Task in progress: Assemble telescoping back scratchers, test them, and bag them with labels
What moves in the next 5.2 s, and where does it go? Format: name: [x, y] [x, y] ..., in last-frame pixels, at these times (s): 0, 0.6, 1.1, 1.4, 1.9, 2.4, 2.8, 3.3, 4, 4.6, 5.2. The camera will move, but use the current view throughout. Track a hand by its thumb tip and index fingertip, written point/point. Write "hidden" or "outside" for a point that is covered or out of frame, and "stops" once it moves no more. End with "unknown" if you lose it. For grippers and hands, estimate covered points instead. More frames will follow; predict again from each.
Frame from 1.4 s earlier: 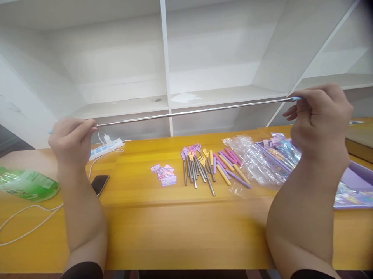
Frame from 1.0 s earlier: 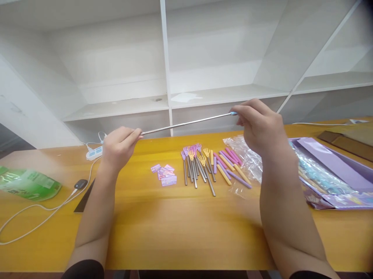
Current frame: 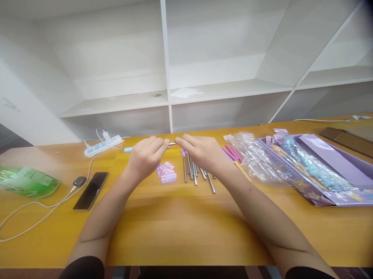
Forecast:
blue telescoping back scratcher: [167, 145] [166, 145] [166, 145] [163, 142] [166, 122] [176, 112] [184, 110] [187, 109] [189, 110] [174, 127] [168, 137]
left hand: [165, 144]/[167, 146] [166, 146]/[167, 146] [165, 145]/[166, 145] [159, 141]/[162, 143] [129, 126]/[132, 126] [105, 120]/[103, 121] [96, 121]/[95, 121] [94, 121]/[96, 122] [96, 124]/[101, 122] [140, 133]/[146, 131] [152, 138]/[159, 140]
right hand: [194, 143]/[181, 143] [190, 145]/[180, 147] [189, 141]/[182, 146] [193, 138]/[185, 141] [224, 116]/[216, 118] [265, 101]/[256, 106] [295, 96]/[283, 101] [297, 100]/[289, 94] [302, 102]/[290, 96] [227, 120]/[220, 119] [201, 135]/[198, 138]

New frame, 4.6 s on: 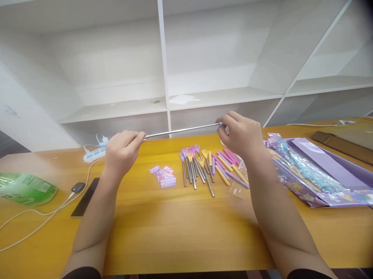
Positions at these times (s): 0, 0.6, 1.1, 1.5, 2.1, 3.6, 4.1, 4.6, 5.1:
blue telescoping back scratcher: [174, 132] [168, 142] [168, 152] [166, 150] [166, 149] [187, 115] [191, 115] [192, 115] [199, 114]
left hand: [141, 138]/[147, 137] [153, 143]/[159, 144] [169, 152]/[172, 154] [167, 151]/[167, 151] [165, 149]/[166, 150] [101, 127]/[96, 127] [104, 130]/[103, 128] [101, 129]/[102, 127] [103, 131]/[106, 128]
right hand: [223, 125]/[217, 124] [199, 139]/[196, 143] [186, 150]/[184, 156] [178, 151]/[181, 154] [182, 147]/[182, 150] [290, 103]/[287, 107] [298, 107]/[291, 98] [297, 111]/[290, 101] [306, 111]/[303, 98]

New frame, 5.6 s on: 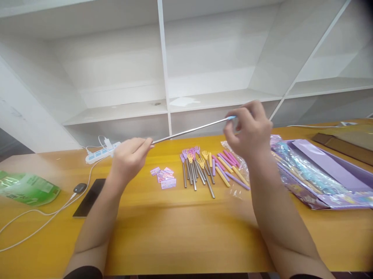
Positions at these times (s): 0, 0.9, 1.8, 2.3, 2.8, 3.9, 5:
blue telescoping back scratcher: [182, 133] [164, 152] [167, 156] [167, 155] [167, 156] [181, 176] [183, 150]
clear plastic bag: [233, 180] [233, 180] [233, 180] [233, 180] [241, 172] [194, 153] [104, 124]
left hand: [147, 144]/[150, 144] [163, 151]/[166, 152] [169, 157]/[167, 158] [169, 157]/[167, 158] [170, 157]/[168, 158] [193, 172]/[194, 177] [158, 138]/[163, 139]
right hand: [232, 122]/[229, 118] [184, 150]/[184, 150] [194, 141]/[198, 141] unknown

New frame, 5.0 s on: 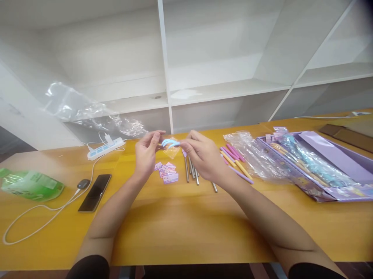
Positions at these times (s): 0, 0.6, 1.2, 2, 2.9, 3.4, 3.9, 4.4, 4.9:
blue telescoping back scratcher: [185, 145] [188, 144] [188, 143] [193, 145] [175, 132] [163, 139] [147, 137] [146, 131] [157, 131]
clear plastic bag: [102, 119] [115, 127] [121, 129] [132, 141] [135, 129] [129, 133] [135, 133] [142, 128] [151, 123]
left hand: [160, 133]/[164, 134] [156, 132]/[154, 131] [163, 135]/[163, 134] [165, 140]/[167, 138] [148, 129]/[146, 127] [168, 137]/[168, 135] [174, 142]/[176, 140] [172, 144]/[174, 145] [173, 145]/[180, 144]
right hand: [182, 142]/[178, 151] [180, 142]/[181, 150] [180, 142]/[180, 148] [184, 144]/[185, 152] [194, 137]/[196, 138] [179, 145]/[188, 140] [187, 143]/[185, 150] [185, 160]/[179, 150] [180, 157]/[182, 159]

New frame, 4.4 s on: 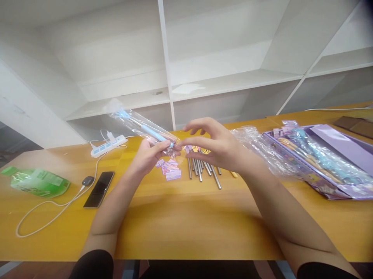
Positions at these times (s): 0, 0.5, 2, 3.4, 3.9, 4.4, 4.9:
blue telescoping back scratcher: [146, 128] [157, 127] [156, 130] [152, 133] [153, 135] [153, 135] [158, 135]
clear plastic bag: [141, 125] [150, 119] [143, 115] [137, 120] [138, 123] [140, 123] [148, 121]
left hand: [172, 141]/[175, 142] [173, 142]/[181, 141] [179, 157]/[186, 151] [179, 160]/[186, 150] [178, 161]/[183, 154] [177, 161]/[185, 144] [173, 163]/[182, 147]
right hand: [186, 157]/[180, 147] [181, 154]/[183, 156] [174, 159]/[185, 141] [174, 158]/[189, 161] [175, 149]/[187, 162] [176, 150]/[190, 162] [180, 161]/[183, 168]

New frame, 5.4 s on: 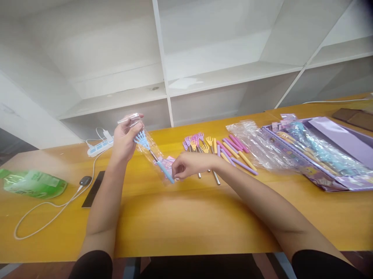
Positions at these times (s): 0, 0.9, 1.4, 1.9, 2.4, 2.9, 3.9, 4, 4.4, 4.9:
blue telescoping back scratcher: [156, 159] [167, 180] [168, 181] [168, 182] [168, 183] [169, 182] [170, 183] [170, 183] [170, 184] [172, 188]
clear plastic bag: [150, 150] [165, 173] [166, 174] [167, 177] [167, 178] [167, 175] [169, 174] [169, 174] [169, 176] [170, 179]
pink and purple label card: hidden hidden hidden hidden [170, 162] [178, 140] [171, 138] [169, 140] [170, 141] [168, 144]
left hand: [143, 123]/[141, 117] [163, 142]/[163, 139] [161, 139]/[164, 142] [160, 141]/[164, 148] [157, 144]/[161, 152] [158, 150]/[164, 142] [163, 133]/[172, 147] [161, 131]/[174, 146] [161, 134]/[176, 154] [163, 135]/[178, 154]
right hand: [179, 179]/[177, 181] [184, 213]/[184, 205] [184, 213]/[183, 207] [174, 169]/[173, 166] [170, 166]/[173, 169] [178, 136]/[179, 142] [176, 141]/[182, 140] [175, 142]/[181, 140] [175, 144]/[181, 143] [176, 144]/[178, 146]

